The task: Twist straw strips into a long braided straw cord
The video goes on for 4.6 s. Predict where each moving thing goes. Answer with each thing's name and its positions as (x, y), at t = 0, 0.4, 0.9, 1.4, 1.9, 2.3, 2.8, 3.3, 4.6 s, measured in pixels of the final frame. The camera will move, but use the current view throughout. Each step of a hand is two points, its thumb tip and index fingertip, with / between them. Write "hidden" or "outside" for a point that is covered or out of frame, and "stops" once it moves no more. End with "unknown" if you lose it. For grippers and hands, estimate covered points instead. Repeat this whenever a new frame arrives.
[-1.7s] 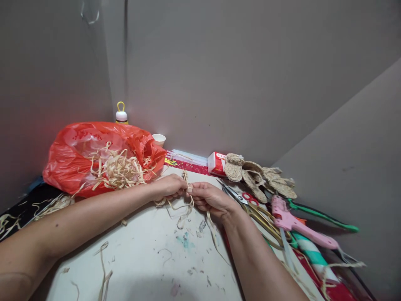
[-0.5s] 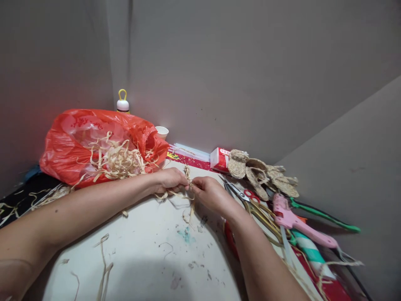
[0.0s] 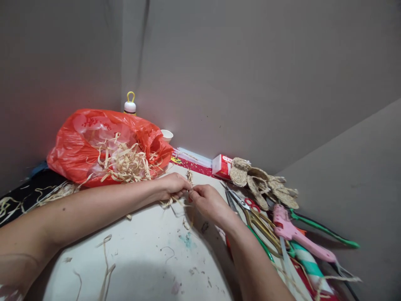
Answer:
left hand: (192, 191)/(187, 189) (197, 185)/(190, 188) (195, 184)/(188, 185) (199, 184)/(188, 188) (190, 190)/(189, 196) (186, 193)/(184, 197) (189, 198)/(195, 202) (191, 184)/(191, 191) (190, 190)/(184, 189)
right hand: (192, 194)/(189, 203) (184, 201)/(182, 207) (205, 173)/(205, 185) (188, 187)/(190, 191) (191, 187)/(195, 197) (186, 190)/(193, 200) (185, 187)/(193, 199) (190, 189)/(193, 194) (188, 192)/(187, 200)

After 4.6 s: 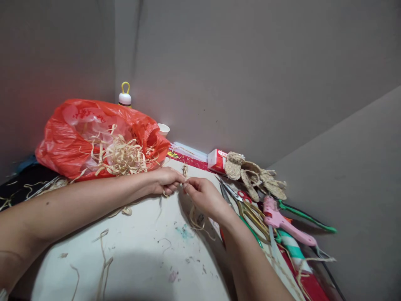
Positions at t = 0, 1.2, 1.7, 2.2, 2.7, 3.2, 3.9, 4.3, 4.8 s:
left hand: (186, 184)/(181, 183) (190, 185)/(185, 188) (187, 188)/(186, 191) (183, 188)/(186, 195) (186, 195)/(190, 198) (187, 184)/(183, 191) (185, 189)/(184, 192) (187, 188)/(184, 191) (189, 187)/(186, 189)
right hand: (185, 185)/(183, 194) (186, 176)/(187, 187) (185, 183)/(192, 193) (182, 186)/(187, 195) (183, 187)/(191, 192) (186, 185)/(192, 191) (186, 191)/(189, 197) (187, 190)/(188, 198) (175, 207)/(173, 213)

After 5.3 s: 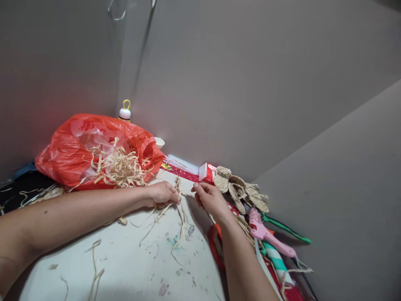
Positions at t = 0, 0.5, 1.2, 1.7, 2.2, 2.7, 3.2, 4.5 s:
left hand: (185, 201)/(179, 203) (183, 201)/(178, 203) (181, 201)/(178, 205) (182, 201)/(178, 205) (185, 200)/(178, 200) (176, 199)/(178, 203) (179, 205)/(182, 210) (179, 200)/(176, 205)
right hand: (193, 182)/(193, 194) (185, 189)/(189, 198) (184, 186)/(187, 187) (188, 184)/(191, 193) (179, 191)/(185, 203) (178, 196)/(184, 203) (178, 199)/(188, 204) (178, 201)/(182, 207)

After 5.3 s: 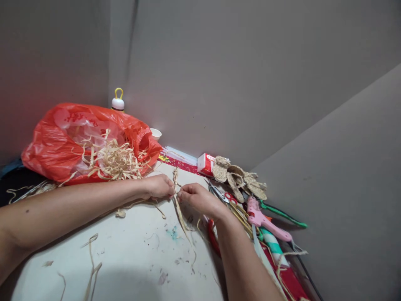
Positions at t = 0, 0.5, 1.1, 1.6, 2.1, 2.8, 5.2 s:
right hand: (178, 195)/(180, 203) (173, 197)/(172, 205) (155, 219)/(154, 228) (186, 172)/(186, 182) (173, 181)/(171, 196) (170, 184)/(170, 199) unknown

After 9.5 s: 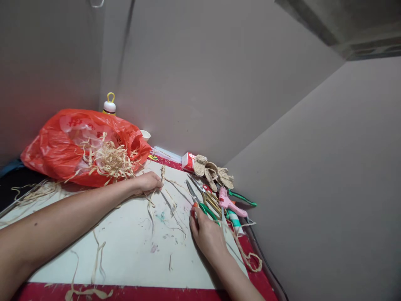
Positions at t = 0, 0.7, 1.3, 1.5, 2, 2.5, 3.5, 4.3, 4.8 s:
orange-handled scissors: (195, 206) (208, 207) (213, 205) (212, 207) (215, 209) stops
green-handled scissors: (204, 207) (212, 205) (220, 204) (220, 205) stops
left hand: (164, 186)/(161, 190) (166, 187)/(160, 190) (168, 187)/(161, 191) (168, 186)/(161, 191) (168, 185)/(162, 189) (167, 187)/(165, 190) (165, 195)/(169, 197) (166, 185)/(166, 192) (165, 187)/(162, 192)
right hand: (193, 217)/(192, 213) (208, 206)/(209, 215) (214, 211)/(216, 216) (211, 217)/(216, 223) (169, 179)/(166, 184) (166, 184)/(170, 191) (165, 189)/(172, 195) (166, 185)/(169, 192) (165, 191)/(168, 197)

